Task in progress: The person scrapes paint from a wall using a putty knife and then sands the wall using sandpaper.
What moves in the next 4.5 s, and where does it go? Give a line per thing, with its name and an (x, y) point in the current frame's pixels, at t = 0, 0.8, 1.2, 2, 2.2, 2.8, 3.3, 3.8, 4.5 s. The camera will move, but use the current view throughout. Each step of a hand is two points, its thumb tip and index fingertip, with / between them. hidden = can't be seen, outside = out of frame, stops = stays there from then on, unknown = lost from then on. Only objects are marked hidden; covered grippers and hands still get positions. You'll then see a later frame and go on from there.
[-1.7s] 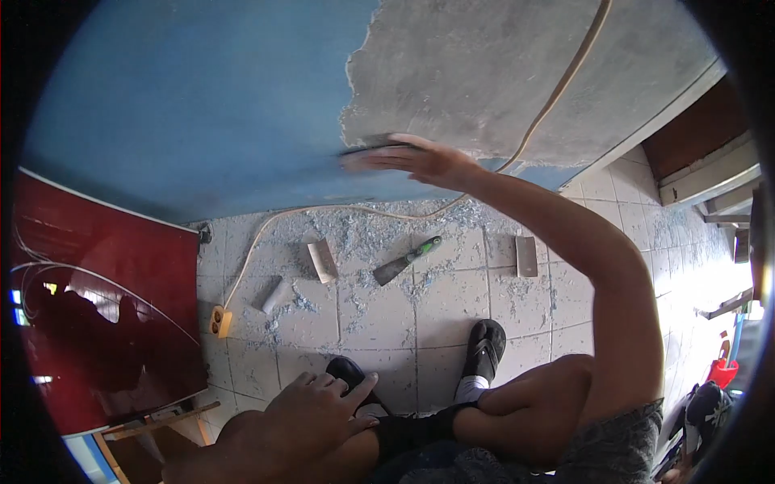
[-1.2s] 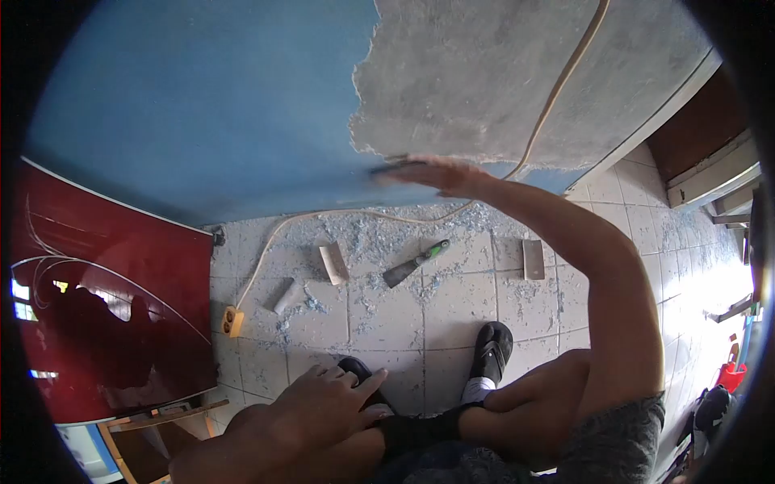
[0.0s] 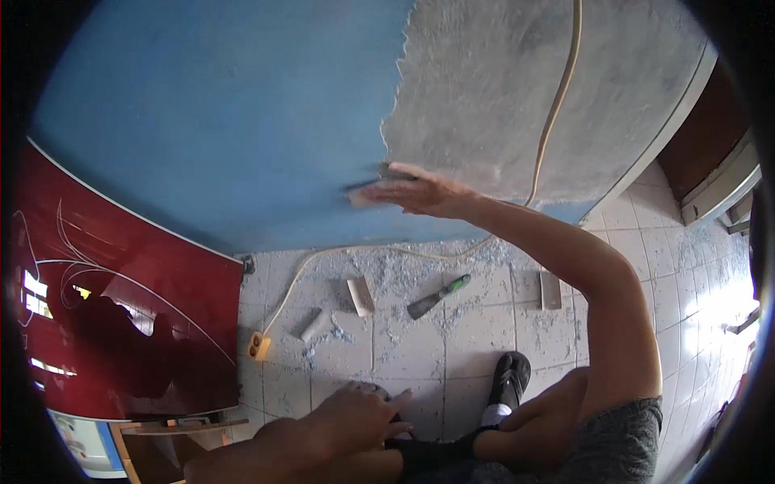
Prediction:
folded sandpaper sheet: (371, 191) (377, 194) (380, 195) hidden hidden outside (363, 165) (351, 179) (338, 113)
left hand: (405, 431)/(402, 399) (399, 454)/(407, 425) (402, 442)/(409, 405) (405, 436)/(407, 403) (402, 434)/(405, 399) (406, 437)/(410, 400) (404, 436)/(408, 398) (404, 435)/(405, 402) (405, 441)/(408, 409)
right hand: (407, 207)/(372, 192) outside (415, 216)/(379, 197) (404, 22)/outside (395, 21)/outside (402, 14)/outside (410, 190)/(373, 170) (398, 192)/(364, 180) (391, 171)/(349, 143)

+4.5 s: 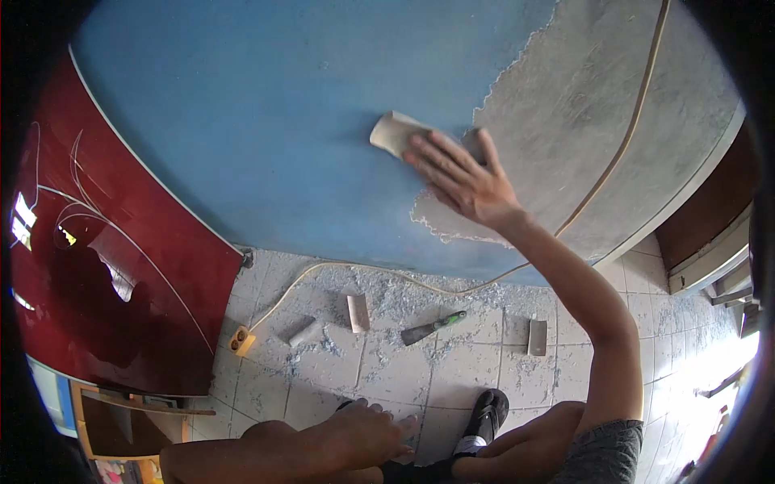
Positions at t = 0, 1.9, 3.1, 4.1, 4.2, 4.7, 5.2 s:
folded sandpaper sheet: (402, 137) hidden (430, 209) (414, 160) (411, 157) (416, 196) (423, 208)
left hand: (406, 453)/(409, 424) (319, 329)/(310, 296) (362, 265)/(371, 224) (409, 394)/(408, 372) (408, 392)/(408, 369) (409, 393)/(409, 372) (414, 399)/(414, 378)
right hand: (434, 202)/(409, 168) (447, 194)/(434, 156) (454, 240)/(425, 227) (484, 159)/(435, 160) (465, 198)/(428, 175) (449, 220)/(422, 201) (455, 239)/(427, 219)

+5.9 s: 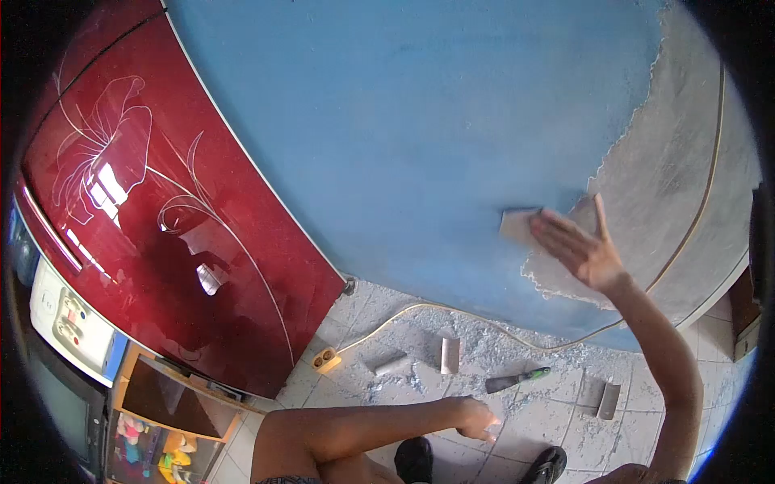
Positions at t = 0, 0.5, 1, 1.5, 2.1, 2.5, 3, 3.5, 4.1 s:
folded sandpaper sheet: (524, 226) (520, 218) (525, 254) (538, 272) (541, 264) (543, 277) (546, 249) (541, 242) (538, 241)
right hand: (561, 253)/(536, 233) (555, 254)/(534, 228) (554, 276)/(534, 252) (557, 293)/(534, 281) (568, 285)/(543, 272) (562, 303)/(538, 291) (572, 271)/(549, 252) stops

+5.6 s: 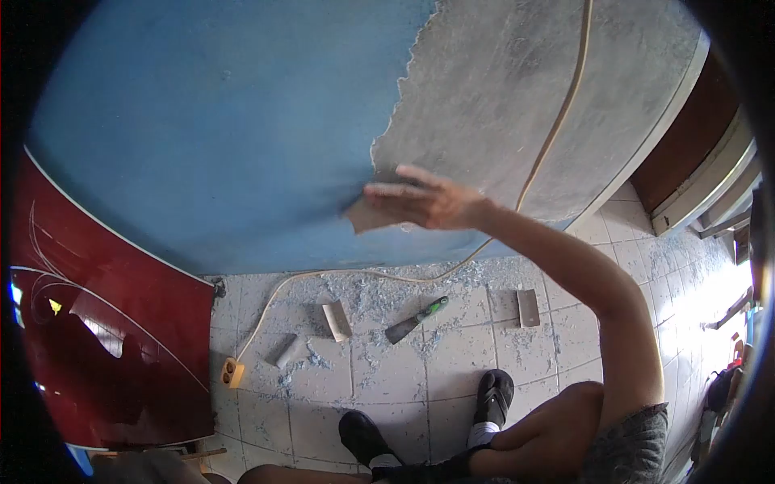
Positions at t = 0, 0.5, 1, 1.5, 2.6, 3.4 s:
folded sandpaper sheet: (373, 212) (368, 216) (350, 202) (321, 191) (331, 185) (313, 222)
left hand: outside/(316, 456) (250, 380)/(306, 346) (434, 425)/(424, 414) (421, 419)/(411, 402) (425, 418)/(421, 393) (430, 419)/(426, 393)
right hand: (411, 215)/(373, 205) (410, 209)/(368, 206) (391, 208)/(357, 201) (376, 205)/(340, 180) (391, 195)/(348, 187) (373, 226)/(331, 215)

